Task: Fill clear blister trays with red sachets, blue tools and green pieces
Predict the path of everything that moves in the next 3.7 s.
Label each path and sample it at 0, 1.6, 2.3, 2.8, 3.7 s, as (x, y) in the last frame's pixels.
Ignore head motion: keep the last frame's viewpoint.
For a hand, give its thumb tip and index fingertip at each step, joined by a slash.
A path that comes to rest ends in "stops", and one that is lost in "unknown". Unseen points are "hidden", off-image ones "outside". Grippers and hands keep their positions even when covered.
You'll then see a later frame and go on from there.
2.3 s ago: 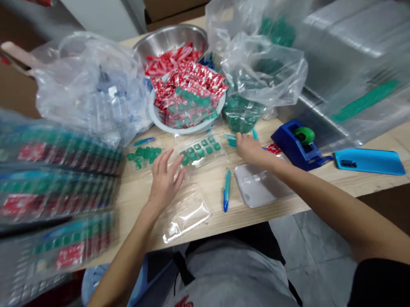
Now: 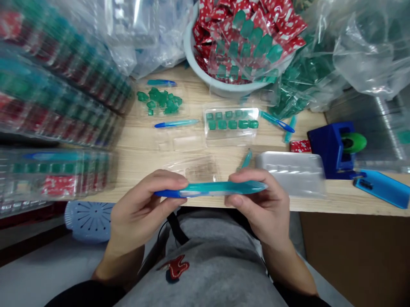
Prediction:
blue and teal pen-shaped tool: (210, 189) (190, 164) stops
red patterned sachet: (300, 147) (298, 149) (295, 151) (301, 138) (198, 185)
red patterned sachet: hidden hidden outside (213, 54) (187, 142)
left hand: (183, 194)/(186, 183) (170, 161)/(178, 154) (236, 2)/(235, 1) unknown
right hand: (224, 195)/(230, 179) (315, 140)/(304, 142) (304, 139)/(306, 144) (319, 138)/(312, 138) (195, 200)/(194, 193)

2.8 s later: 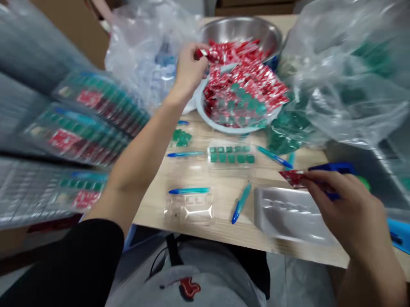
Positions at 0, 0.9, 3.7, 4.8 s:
red patterned sachet: (293, 177) (194, 215) stops
red patterned sachet: (216, 110) (191, 172) stops
stack of small multicolored pads: hidden hidden (332, 42) (198, 208)
right hand: (303, 181)/(298, 179) (189, 231)/(190, 224) (333, 47)/(316, 49) (199, 217)/(201, 197)

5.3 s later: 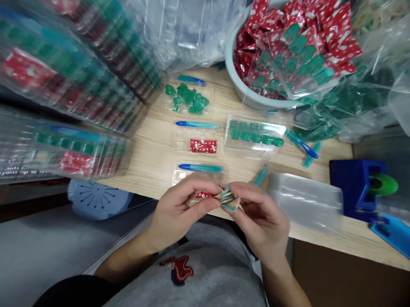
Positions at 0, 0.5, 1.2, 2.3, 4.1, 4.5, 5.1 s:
stack of small multicolored pads: (228, 198) (227, 192) (216, 194) (181, 190) stops
left hand: (219, 202)/(220, 195) (216, 194)/(216, 189) (216, 201)/(215, 192) (181, 190)/(176, 186) (162, 139)/(161, 147) (158, 141)/(157, 149) (226, 158)/(226, 160)
right hand: (226, 207)/(233, 190) (225, 202)/(243, 182) (220, 202)/(220, 196) (213, 193)/(213, 189) unknown

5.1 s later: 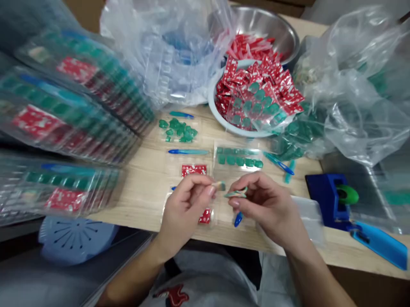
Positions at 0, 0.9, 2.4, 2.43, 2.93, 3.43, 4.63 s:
stack of small multicolored pads: (236, 194) (232, 219) (233, 205) (231, 203) (236, 210) (241, 215) (173, 169)
left hand: (211, 186)/(211, 188) (222, 214)/(227, 214) (228, 208)/(227, 205) (228, 206)/(225, 203) (232, 211)/(230, 210) (233, 217)/(239, 215) (161, 185)/(163, 177)
right hand: (227, 202)/(236, 193) (236, 229)/(238, 227) (248, 218)/(252, 183) (253, 217)/(255, 183) (259, 233)/(267, 205) (248, 232)/(262, 201) (172, 172)/(171, 168)

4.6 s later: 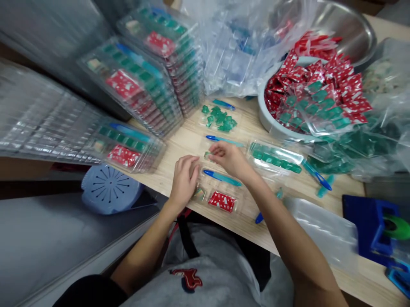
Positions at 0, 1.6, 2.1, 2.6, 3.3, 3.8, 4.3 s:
clear blister lid with five green pieces: (328, 105) (328, 105) (328, 105) (328, 105) (330, 114) (319, 222) (227, 199)

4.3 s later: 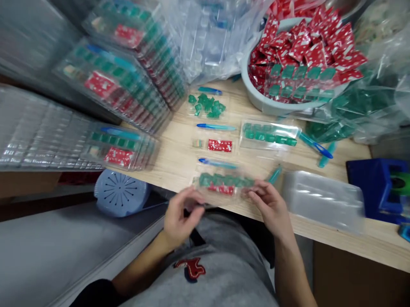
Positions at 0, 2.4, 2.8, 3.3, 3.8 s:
clear blister lid with five green pieces: (225, 182) (218, 172) (219, 174) (225, 184) (222, 191)
right hand: (251, 192)/(251, 185) (254, 192)/(254, 171) (244, 195)/(246, 176) (254, 193)/(260, 176) (250, 199)/(258, 182)

